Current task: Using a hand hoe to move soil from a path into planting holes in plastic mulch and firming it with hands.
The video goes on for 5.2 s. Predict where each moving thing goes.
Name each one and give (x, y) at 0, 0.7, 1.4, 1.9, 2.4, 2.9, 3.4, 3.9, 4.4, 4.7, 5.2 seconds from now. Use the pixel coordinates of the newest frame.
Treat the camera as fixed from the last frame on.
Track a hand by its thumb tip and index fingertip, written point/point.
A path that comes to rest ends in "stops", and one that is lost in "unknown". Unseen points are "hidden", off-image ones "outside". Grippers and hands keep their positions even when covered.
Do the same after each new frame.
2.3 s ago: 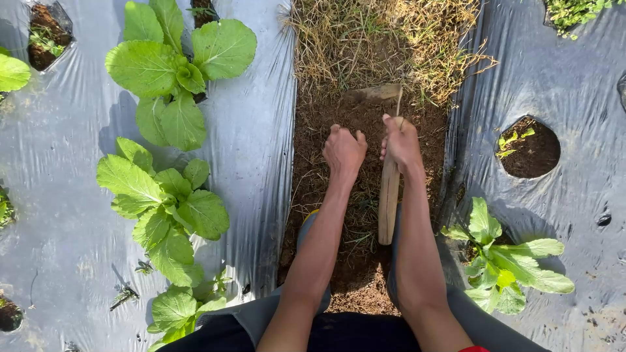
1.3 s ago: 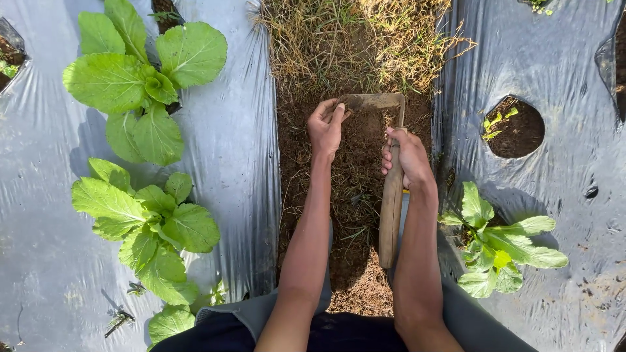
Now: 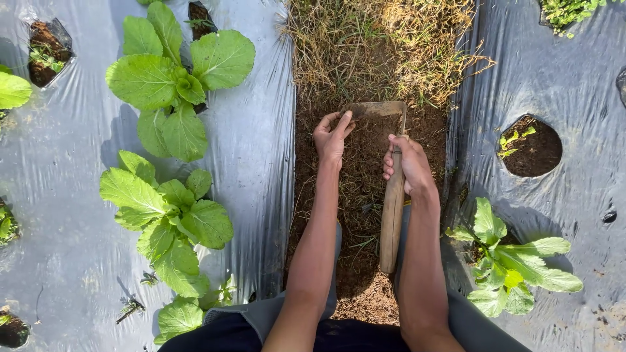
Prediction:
hand hoe with wooden handle: (395, 180) (391, 161) (397, 154) (381, 156) (377, 154) (378, 155) (376, 152) (374, 155) (373, 158) stops
left hand: (351, 113)/(345, 114) (345, 131)/(346, 126) (341, 89)/(340, 89) (336, 112)/(336, 117) stops
right hand: (391, 136)/(392, 149) (399, 122)/(403, 120) (399, 116)/(397, 118) (383, 117)/(380, 124) (386, 117)/(381, 126) (393, 115)/(387, 123) (390, 115)/(383, 122) (384, 118)/(377, 125) (380, 120)/(375, 127) (378, 124)/(375, 130) (377, 124)/(373, 129)

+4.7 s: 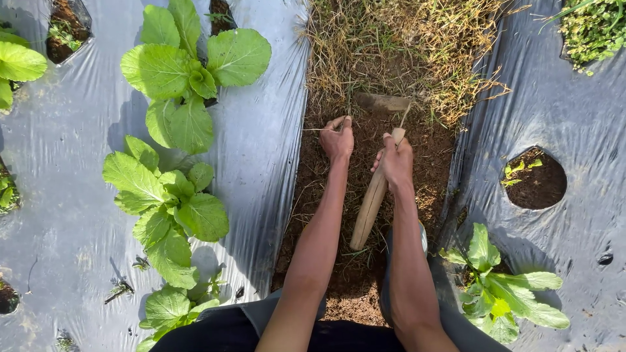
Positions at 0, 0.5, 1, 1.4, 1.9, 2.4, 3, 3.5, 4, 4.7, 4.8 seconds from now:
left hand: (346, 121)/(346, 120) (348, 123)/(348, 122) (347, 123)/(348, 122) (348, 124)/(348, 123) (348, 124)/(348, 123) (349, 124)/(349, 124) (351, 127)/(354, 127) (349, 137)/(350, 144) (329, 124)/(318, 117) (348, 138)/(345, 127) (349, 135)/(342, 124)
right hand: (388, 136)/(383, 142) (387, 136)/(382, 140) (390, 133)/(386, 131) (393, 133)/(388, 143) (392, 131)/(386, 141) (392, 130)/(384, 137) (385, 135)/(379, 137) (385, 136)/(377, 147) (381, 136)/(378, 149) (374, 130)/(372, 144) (381, 128)/(377, 141)

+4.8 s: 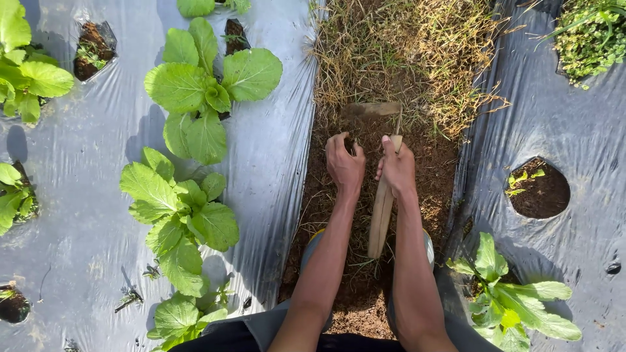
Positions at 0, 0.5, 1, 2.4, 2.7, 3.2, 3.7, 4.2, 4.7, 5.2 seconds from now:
hand hoe with wooden handle: (385, 183) (391, 184) (382, 177) (384, 187) (387, 193) (386, 192) (387, 197) (388, 191) (394, 190) (393, 207)
left hand: (353, 146)/(347, 136) (348, 129)/(340, 120) (344, 133)/(344, 133) (364, 140)/(348, 134) (354, 142)/(350, 139) (347, 144)/(345, 145) (357, 151)/(350, 157) (358, 148)/(345, 137) (359, 147)/(351, 137) (360, 147)/(352, 137)
right hand: (385, 139)/(381, 151) (393, 140)/(389, 154) (384, 132)/(379, 144) (390, 147)/(383, 159) (392, 150)/(385, 162) (396, 152)/(390, 163) (388, 154)/(384, 165) (395, 149)/(391, 159) (411, 147)/(403, 159) (399, 163)/(394, 174)

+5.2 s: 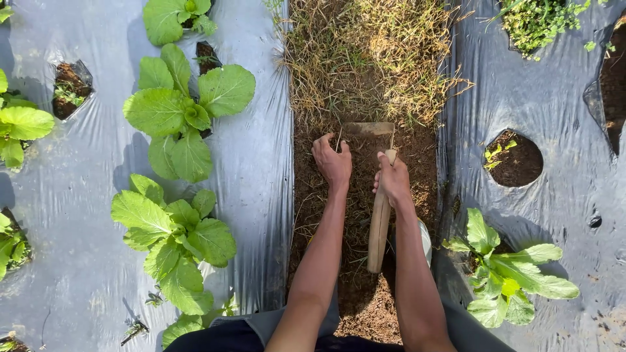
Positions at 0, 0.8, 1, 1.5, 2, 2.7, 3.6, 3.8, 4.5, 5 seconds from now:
hand hoe with wooden handle: (382, 197) (383, 173) (382, 171) (371, 183) (366, 170) (373, 169) (363, 167) (373, 165) (374, 182) (386, 178)
left hand: (342, 145)/(333, 136) (360, 163)/(361, 158) (361, 160)/(359, 150) (326, 125)/(313, 128) (321, 131)/(321, 133) (322, 139)/(324, 140) (324, 142)/(323, 142) (326, 138)/(324, 142) (320, 135)/(306, 138) (322, 137)/(318, 134)
right hand: (381, 154)/(378, 165) (374, 131)/(375, 143) (373, 128)/(373, 141) (362, 142)/(365, 149) (366, 126)/(362, 140) (355, 130)/(357, 143) (349, 129)/(348, 140) (358, 126)/(357, 137) (357, 147)/(357, 153) (367, 145)/(370, 156)

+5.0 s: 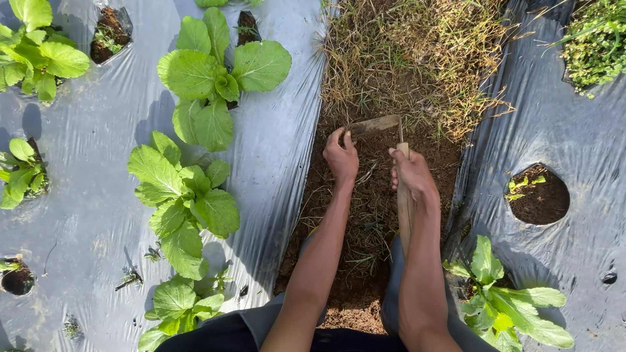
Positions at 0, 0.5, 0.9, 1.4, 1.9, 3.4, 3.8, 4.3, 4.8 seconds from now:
hand hoe with wooden handle: (403, 188) (396, 169) (387, 177) (384, 173) (394, 181) (396, 190) (404, 177) (392, 182) (387, 178)
left hand: (346, 133)/(343, 128) (341, 144)/(343, 138) (343, 146)/(342, 138) (343, 147)/(345, 143) (346, 144)/(341, 141) (354, 136)/(345, 123) (348, 136)/(351, 127) (352, 139)/(343, 130) (347, 130)/(348, 131)
right hand: (391, 150)/(391, 162) (396, 122)/(393, 137) (380, 135)/(377, 145) (382, 129)/(377, 139) (386, 139)/(383, 149) (387, 152)/(384, 163) (410, 133)/(406, 146) (389, 137)/(385, 150) (394, 136)/(388, 144)

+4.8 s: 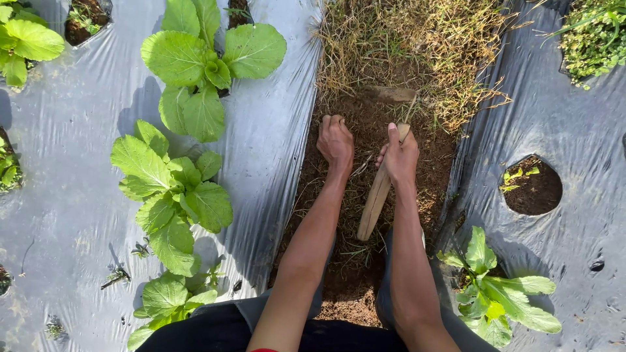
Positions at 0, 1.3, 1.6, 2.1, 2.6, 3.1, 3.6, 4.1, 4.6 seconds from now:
hand hoe with wooden handle: (384, 169) (387, 173) (390, 175) (384, 171) (386, 170) (385, 172) (393, 180) (382, 166) (400, 176)
left hand: (343, 120)/(343, 121) (343, 124)/(345, 126) (345, 125)/(344, 126) (347, 129)/(346, 126) (349, 131)/(348, 129) (344, 136)/(343, 132) (336, 136)/(335, 144) (331, 135)/(326, 138) (337, 131)/(333, 128)
right hand: (393, 126)/(386, 135) (390, 129)/(384, 136) (385, 133)/(384, 138) (394, 128)/(387, 136) (398, 129)/(391, 134) (375, 131)/(371, 138) (381, 141)/(380, 151) (377, 128)/(373, 138) (384, 141)/(383, 150)

